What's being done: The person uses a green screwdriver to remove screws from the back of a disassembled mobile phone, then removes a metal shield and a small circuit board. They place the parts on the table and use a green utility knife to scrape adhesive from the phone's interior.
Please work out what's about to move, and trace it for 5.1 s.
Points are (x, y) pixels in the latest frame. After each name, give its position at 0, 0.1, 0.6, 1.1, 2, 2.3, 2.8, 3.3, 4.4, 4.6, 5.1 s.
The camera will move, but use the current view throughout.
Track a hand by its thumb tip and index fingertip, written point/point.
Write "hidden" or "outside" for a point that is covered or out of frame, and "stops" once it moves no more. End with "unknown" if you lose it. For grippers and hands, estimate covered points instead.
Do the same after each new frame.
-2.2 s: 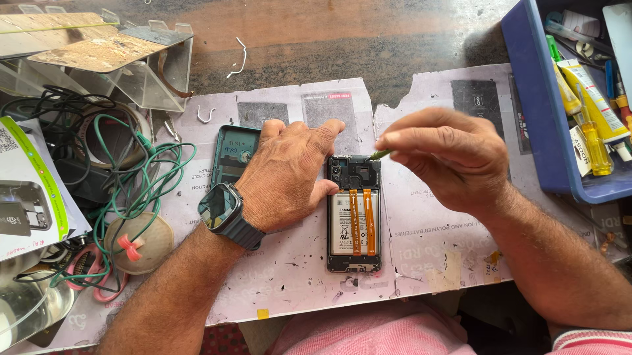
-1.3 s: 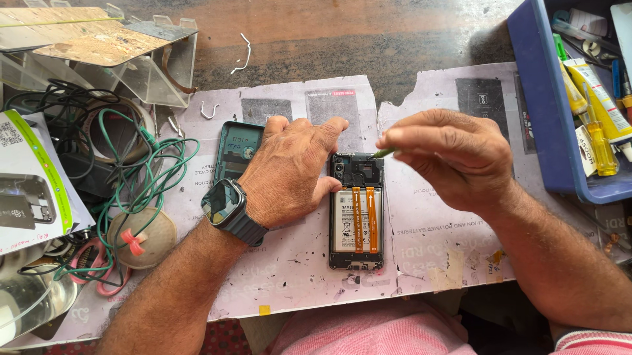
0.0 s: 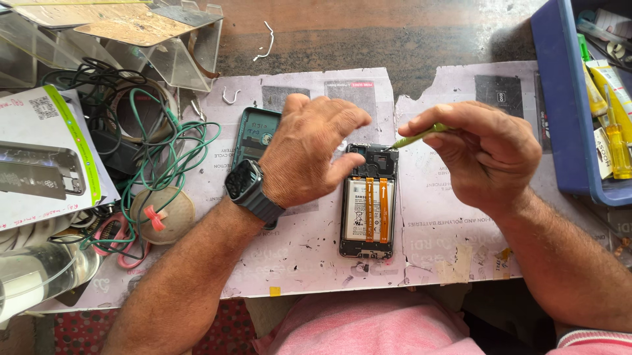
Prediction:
green screwdriver: (415, 138) (415, 143) (423, 123) (403, 132) (397, 134) (398, 135) (395, 134) (395, 132) (391, 137) stops
left hand: (361, 161)/(369, 120) (366, 167)/(374, 126) (267, 158)/(273, 150) (299, 141)/(298, 126) (355, 170)/(365, 132) (356, 169)/(367, 131) (354, 168)/(365, 131) (350, 177)/(367, 131) (343, 169)/(366, 127) stops
right hand: (429, 141)/(437, 109) (437, 149)/(446, 116) (443, 123)/(463, 97) (419, 130)/(430, 105) (408, 142)/(419, 113) (407, 139)/(421, 115) (406, 139)/(418, 113) (406, 129)/(412, 104) (399, 135)/(409, 118) stops

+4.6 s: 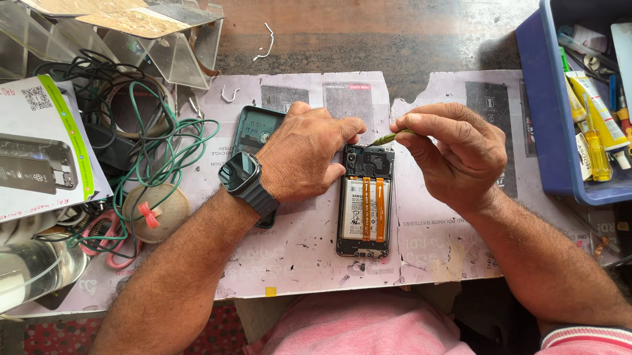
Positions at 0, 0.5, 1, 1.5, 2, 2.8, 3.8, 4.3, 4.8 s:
right hand: (395, 137)/(408, 120) (395, 136)/(408, 119) (396, 134)/(412, 111) (393, 142)/(391, 122) (387, 156)/(399, 138) (387, 159)/(402, 141) (394, 152)/(409, 135) (396, 148)/(413, 129) (394, 148)/(413, 130)

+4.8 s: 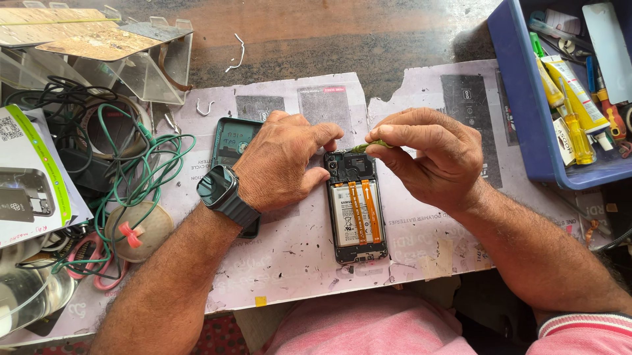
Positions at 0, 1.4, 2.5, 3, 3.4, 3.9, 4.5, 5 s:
green screwdriver: (365, 147) (352, 154) (355, 150) (358, 148) (365, 143) (392, 136) (384, 150) (385, 148)
right hand: (369, 152)/(384, 133) (360, 167)/(356, 152) (366, 158)/(359, 144) (366, 160)/(366, 140) (374, 145)/(374, 127) (377, 157)/(367, 121) (369, 182)/(361, 145) (370, 176)/(361, 145)

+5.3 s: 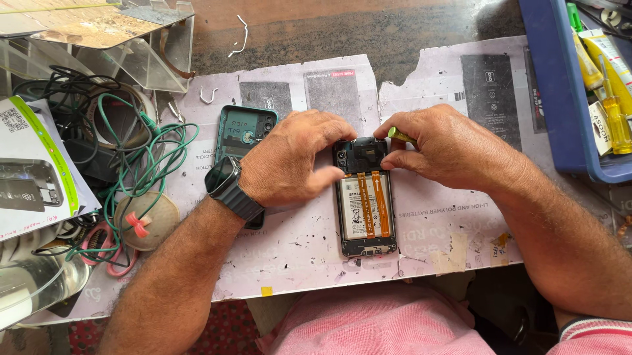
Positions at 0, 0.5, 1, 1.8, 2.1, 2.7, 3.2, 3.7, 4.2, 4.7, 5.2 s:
green screwdriver: (400, 136) (397, 139) (384, 148) (375, 183) (378, 184) (385, 174) (391, 178) (391, 180) (394, 184) (422, 136) (417, 143)
black phone motherboard shield: (362, 156) (364, 157) (361, 162) (346, 166) (345, 166) (351, 165) (357, 160) (359, 158) (356, 155) (358, 146) (357, 142)
left hand: (337, 173)/(352, 138) (351, 177)/(364, 137) (346, 179)/(368, 131) (329, 183)/(352, 128) (332, 184)/(349, 129) (332, 183)/(350, 130) (335, 146)/(341, 112) (332, 146)/(338, 112) (337, 154)/(345, 114) (342, 148)/(345, 121) (334, 147)/(339, 132)
right hand: (385, 164)/(378, 137) (379, 163)/(376, 140) (367, 181)/(374, 150) (358, 187)/(347, 148) (358, 183)/(351, 149) (360, 183)/(355, 144) (360, 178)/(366, 142) (360, 179)/(370, 143) (356, 174)/(368, 147) (374, 153)/(375, 136) (372, 152)/(374, 139)

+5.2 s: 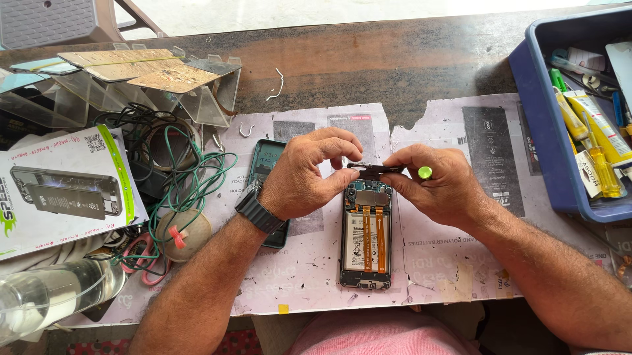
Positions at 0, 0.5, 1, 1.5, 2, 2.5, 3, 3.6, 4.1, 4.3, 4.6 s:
green screwdriver: (426, 174) (425, 175) (423, 179) (429, 169) (432, 156) (428, 159) (428, 159) (427, 160) (425, 161) (429, 159) (396, 168)
black phone motherboard shield: (373, 171) (373, 171) (372, 172) (372, 174) (375, 172) (373, 176) (372, 175) (372, 175) (370, 169) (374, 157) (372, 131)
left hand: (353, 174)/(357, 162) (354, 177)/(357, 163) (353, 175)/(356, 168) (347, 158)/(352, 158) (335, 147)/(349, 144) (351, 162)/(354, 150) (349, 162)/(350, 148) (349, 162)/(351, 146) (342, 151)/(341, 137) (334, 138)/(328, 126) (335, 139)/(329, 126)
right hand: (386, 181)/(388, 169) (387, 178)/(390, 168) (386, 180)/(387, 169) (386, 181)/(385, 158) (396, 161)/(385, 156) (393, 165)/(381, 158) (393, 165)/(381, 158) (392, 164)/(381, 159) (388, 165)/(381, 152) (394, 159)/(391, 146) (390, 145)/(382, 142)

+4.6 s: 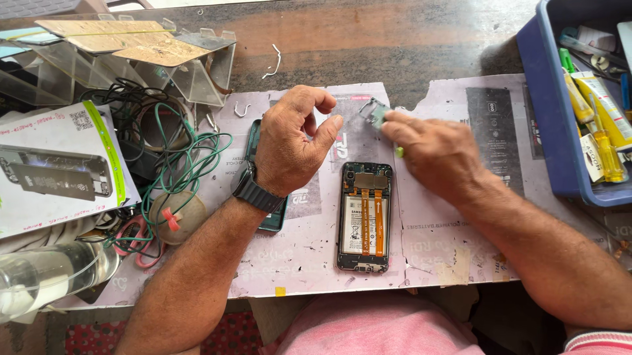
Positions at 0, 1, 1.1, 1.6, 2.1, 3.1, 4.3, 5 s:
green screwdriver: (400, 152) (450, 176) (445, 186) (443, 198) (444, 192) (441, 197) (447, 194) (452, 191)
black phone motherboard shield: (376, 113) (402, 115) (393, 127) (389, 147) (389, 145) (386, 147) (383, 148) (389, 147)
left hand: (338, 120)/(332, 107) (347, 134)/(346, 106) (354, 136)/(355, 119) (356, 176)/(363, 172) (354, 168)/(366, 176) (359, 171)/(367, 171) (355, 162)/(362, 157) (361, 151)/(341, 139)
right hand: (395, 128)/(386, 125) (413, 130)/(423, 134) (408, 141)/(418, 148) (408, 157)/(413, 159) (407, 148)/(417, 154) (407, 157)/(418, 158) (400, 159)/(416, 159) (398, 162)/(421, 158)

